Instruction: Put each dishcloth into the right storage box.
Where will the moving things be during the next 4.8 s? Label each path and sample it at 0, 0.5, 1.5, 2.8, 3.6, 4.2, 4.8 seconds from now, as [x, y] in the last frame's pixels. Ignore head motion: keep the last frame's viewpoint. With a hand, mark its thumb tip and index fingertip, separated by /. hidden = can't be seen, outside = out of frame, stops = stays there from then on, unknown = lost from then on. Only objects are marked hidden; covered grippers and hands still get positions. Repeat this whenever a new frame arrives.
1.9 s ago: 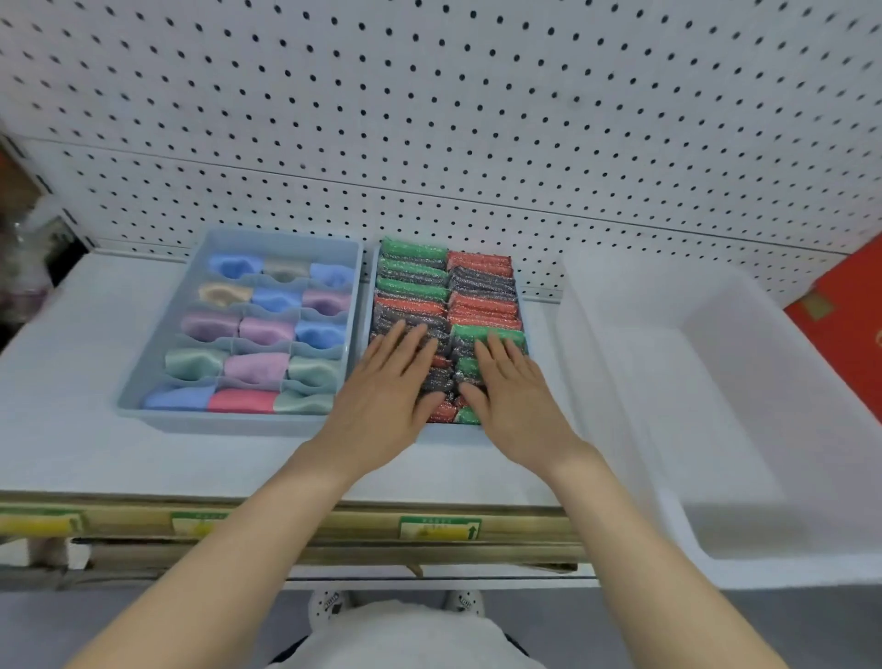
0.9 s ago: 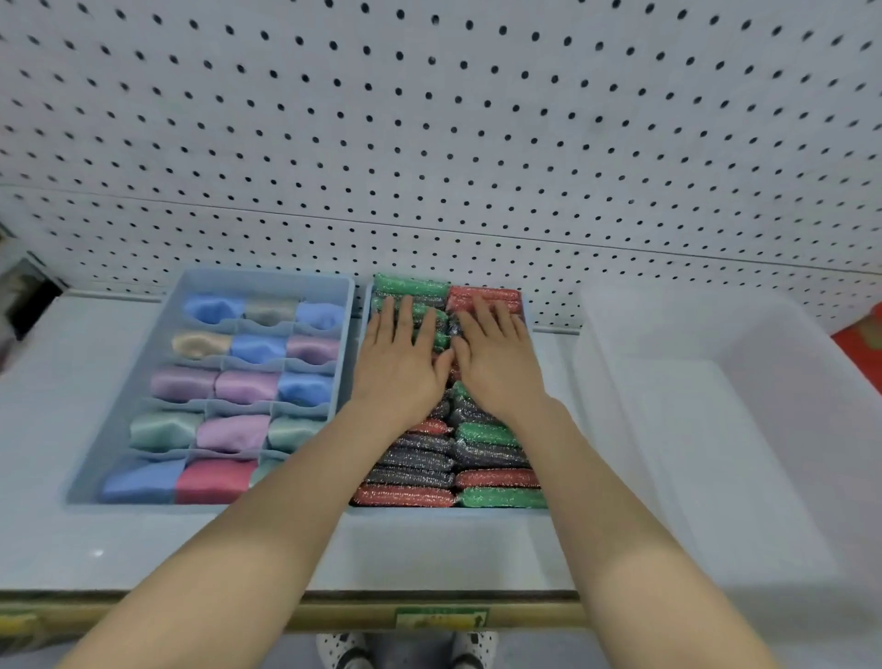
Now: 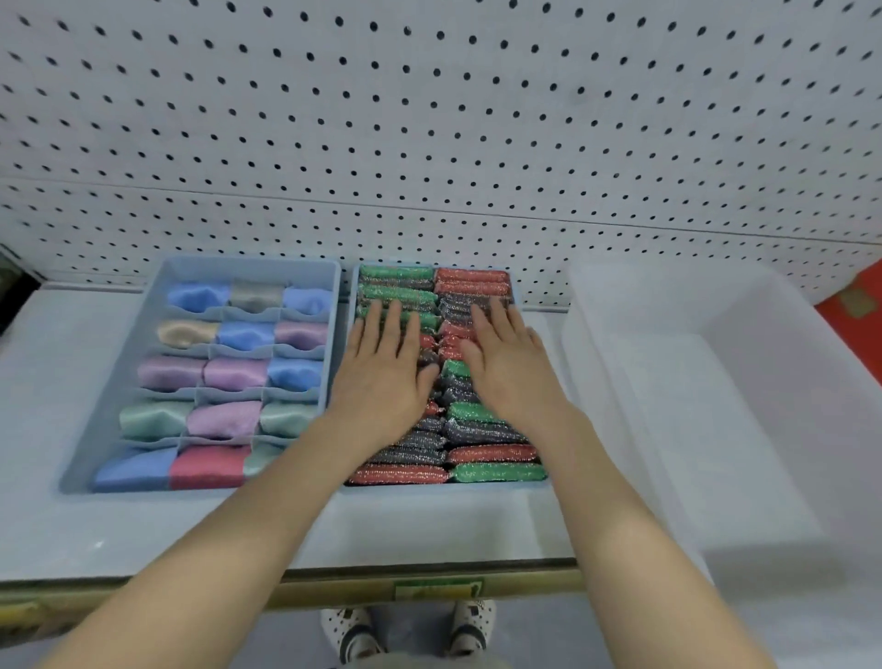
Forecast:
left hand: [433, 353]/[411, 301] [432, 418]/[416, 363] [188, 313]/[218, 284] [252, 339]/[258, 325] [253, 365]/[251, 362] [200, 423]/[217, 402] [200, 501]/[212, 444]
right hand: [467, 339]/[479, 303] [457, 394]/[468, 348] [276, 294]/[267, 285] [291, 329]/[291, 323] [291, 366]/[292, 359] [261, 439]/[268, 426] [325, 428]/[373, 388]

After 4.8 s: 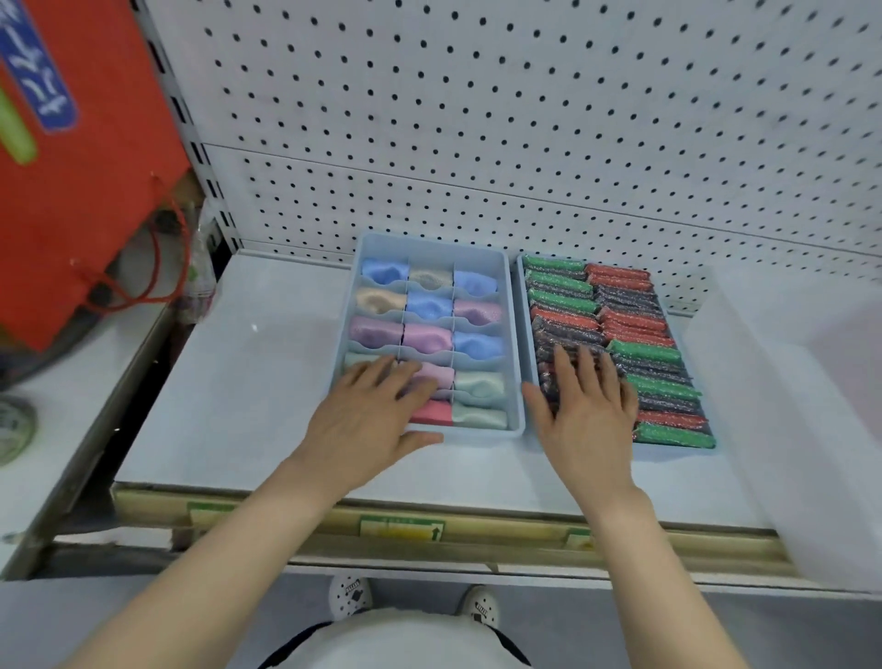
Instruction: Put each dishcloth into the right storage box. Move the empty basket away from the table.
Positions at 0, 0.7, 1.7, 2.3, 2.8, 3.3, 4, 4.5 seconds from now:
white translucent plastic basket: [806, 414] [806, 414] [796, 478] outside outside outside outside outside
left hand: [436, 435]/[421, 393] [502, 382]/[486, 373] [872, 515]/[836, 457] outside outside outside unknown
right hand: [531, 386]/[558, 358] [620, 341]/[628, 314] outside outside outside outside outside outside

